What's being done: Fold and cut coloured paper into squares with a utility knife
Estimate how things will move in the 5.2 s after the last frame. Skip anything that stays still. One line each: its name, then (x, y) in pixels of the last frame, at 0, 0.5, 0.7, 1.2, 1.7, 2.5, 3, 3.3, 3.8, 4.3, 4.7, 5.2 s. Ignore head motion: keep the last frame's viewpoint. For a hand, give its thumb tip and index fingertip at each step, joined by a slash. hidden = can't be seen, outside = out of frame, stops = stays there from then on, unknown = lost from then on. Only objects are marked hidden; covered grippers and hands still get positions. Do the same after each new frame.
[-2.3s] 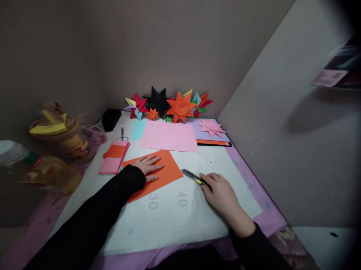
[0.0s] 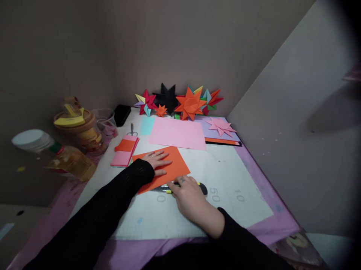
black and yellow utility knife: (170, 189) (164, 198) (204, 168) (246, 164) stops
orange paper sheet: (166, 168) (164, 168) (164, 168) (162, 172) (172, 149) (159, 138) (177, 145) (177, 148) (173, 150) (176, 161) stops
orange paper sheet: hidden hidden hidden hidden (201, 137) (204, 137) (212, 132) (212, 132) (212, 132) (212, 132) (212, 132) (212, 129)
left hand: (165, 173)/(171, 162) (165, 170)/(168, 161) (159, 157)/(159, 154) (155, 162)/(151, 152) (162, 144)/(154, 142) (152, 138)/(147, 135) (166, 148)/(162, 143) (167, 149)/(164, 143) (167, 148)/(163, 141) (169, 153)/(169, 147) (170, 160)/(172, 150) (164, 160)/(166, 148)
right hand: (175, 192)/(167, 185) (171, 198)/(160, 191) (209, 172)/(202, 164) (226, 156)/(225, 147) (206, 145)/(192, 141) (213, 136)/(212, 138) (202, 155)/(199, 144) (200, 160)/(190, 155) (200, 163)/(190, 159) (191, 165)/(185, 163) (210, 147)/(213, 143) (228, 139)/(223, 134)

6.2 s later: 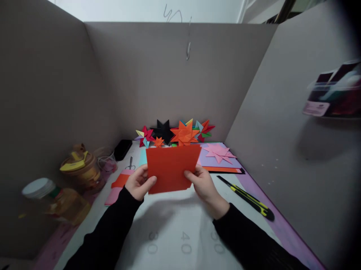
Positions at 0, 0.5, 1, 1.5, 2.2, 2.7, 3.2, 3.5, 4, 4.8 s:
orange paper sheet: (171, 170) (166, 187) (168, 187) (169, 188) (167, 184) (178, 180) (178, 180) (179, 177) (185, 194) (168, 181)
orange paper sheet: (171, 170) (166, 187) (168, 187) (169, 188) (167, 184) (179, 180) (178, 180) (179, 177) (185, 194) (168, 181)
light blue paper squares: (143, 157) (143, 157) (143, 157) (143, 157) (143, 157) (143, 157) (144, 152) (149, 156) (166, 185) (168, 189)
left hand: (157, 178)/(155, 167) (161, 185)/(162, 181) (163, 188)/(165, 182) (165, 187)/(166, 182) (157, 183)/(157, 181) (152, 155)/(149, 152) (143, 145)/(140, 145) (140, 159)/(136, 164) (158, 182)/(153, 178) (162, 194)/(163, 184)
right hand: (184, 174)/(182, 168) (179, 181)/(177, 176) (178, 183)/(177, 178) (180, 181)/(177, 179) (180, 180)/(183, 183) (191, 177)/(191, 180) (191, 177)/(191, 179) (189, 175)/(192, 179) (183, 176)/(179, 177) (177, 186)/(176, 172)

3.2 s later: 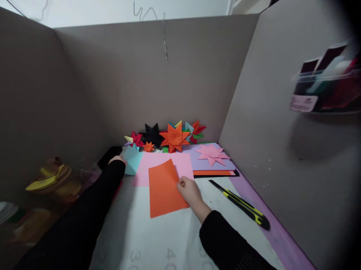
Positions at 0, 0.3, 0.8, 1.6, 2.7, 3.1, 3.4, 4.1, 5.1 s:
orange paper sheet: (166, 189) (166, 186) (171, 206) (151, 194) (151, 191) (151, 189) (151, 188) (153, 167) (154, 174)
orange paper sheet: (166, 189) (166, 186) (171, 206) (151, 194) (151, 191) (151, 189) (151, 188) (153, 167) (154, 174)
light blue paper squares: (131, 160) (132, 166) (151, 197) (149, 203) (150, 204) (150, 203) (150, 202) (155, 195) (153, 191)
left hand: (128, 154)/(126, 153) (120, 171)/(118, 176) (142, 194)/(139, 188) (143, 209)/(146, 196) (143, 205)/(146, 191) (144, 204)/(146, 192) (145, 202)/(146, 193) (144, 198)/(146, 199) (143, 195)/(146, 191)
right hand: (180, 185)/(180, 187) (177, 184)/(180, 188) (167, 186)/(165, 187) (159, 199)/(160, 183) (158, 201)/(156, 193) (158, 200)/(157, 193) (158, 201)/(156, 193) (165, 191)/(167, 192) (166, 189)/(164, 185)

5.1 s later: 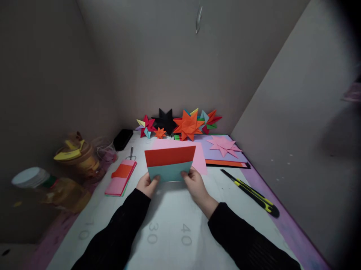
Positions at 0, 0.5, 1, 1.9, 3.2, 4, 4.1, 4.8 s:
orange paper sheet: (170, 157) (171, 159) (172, 158) (172, 175) (175, 197) (174, 194) (174, 195) (171, 188)
orange paper sheet: (170, 157) (171, 159) (172, 158) (172, 175) (175, 197) (174, 194) (174, 195) (171, 188)
light blue paper squares: (170, 173) (170, 172) (172, 189) (174, 207) (175, 220) (174, 218) (176, 218) (169, 211)
left hand: (160, 175)/(161, 172) (158, 173)/(161, 168) (162, 184)/(164, 179) (166, 184)/(168, 181) (156, 181)/(163, 192) (165, 189)/(162, 183) (166, 190)/(163, 185) (162, 183)/(157, 179)
right hand: (182, 171)/(180, 168) (181, 172)/(179, 167) (183, 178)/(180, 177) (181, 183)/(177, 179) (197, 182)/(187, 191) (188, 187)/(186, 189) (186, 186)/(186, 190) (196, 176)/(196, 178)

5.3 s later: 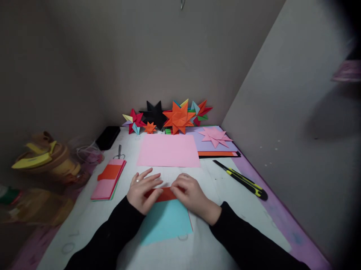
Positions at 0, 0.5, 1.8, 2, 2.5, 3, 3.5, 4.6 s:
orange paper sheet: (166, 195) (171, 181) (161, 180) (162, 182) (162, 183) (166, 179) (167, 180) (169, 158)
orange paper sheet: (166, 195) (171, 181) (161, 180) (162, 182) (162, 183) (166, 179) (167, 180) (169, 158)
light blue paper squares: (166, 219) (175, 202) (158, 158) (160, 159) (159, 161) (166, 161) (172, 161) (170, 174)
left hand: (159, 188)/(162, 184) (149, 176)/(150, 178) (154, 181)/(149, 174) (154, 181)/(150, 174) (154, 182)/(151, 175) (156, 183)/(154, 175) (157, 184)/(155, 175) (152, 183)/(153, 173)
right hand: (174, 185)/(173, 192) (186, 171)/(187, 176) (185, 171)/(183, 175) (184, 175)/(184, 174) (185, 173)/(186, 172) (186, 170)/(189, 176) (191, 165)/(194, 172) (181, 173)/(181, 164)

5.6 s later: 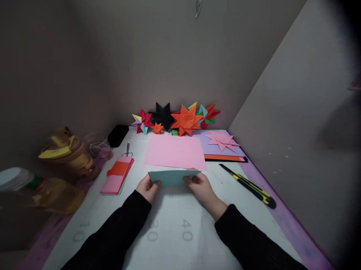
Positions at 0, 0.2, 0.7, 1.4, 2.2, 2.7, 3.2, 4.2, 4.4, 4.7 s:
light blue paper squares: (173, 178) (173, 178) (171, 173) (173, 168) (173, 168) (173, 167) (170, 165) (170, 169) (167, 172) (169, 167)
left hand: (161, 181)/(161, 176) (162, 183)/(162, 175) (162, 180)/(160, 171) (169, 186)/(161, 181) (165, 183)/(165, 179) (164, 179)/(162, 176) (164, 179)/(161, 177) (162, 182)/(158, 175) (163, 182)/(159, 173) (163, 180)/(158, 169)
right hand: (184, 178)/(183, 176) (183, 178)/(181, 175) (183, 179)/(182, 171) (184, 176)/(184, 171) (183, 177)/(185, 165) (182, 178)/(180, 172) (186, 173)/(184, 170) (182, 180)/(182, 171) (180, 183)/(180, 175) (182, 178)/(181, 174)

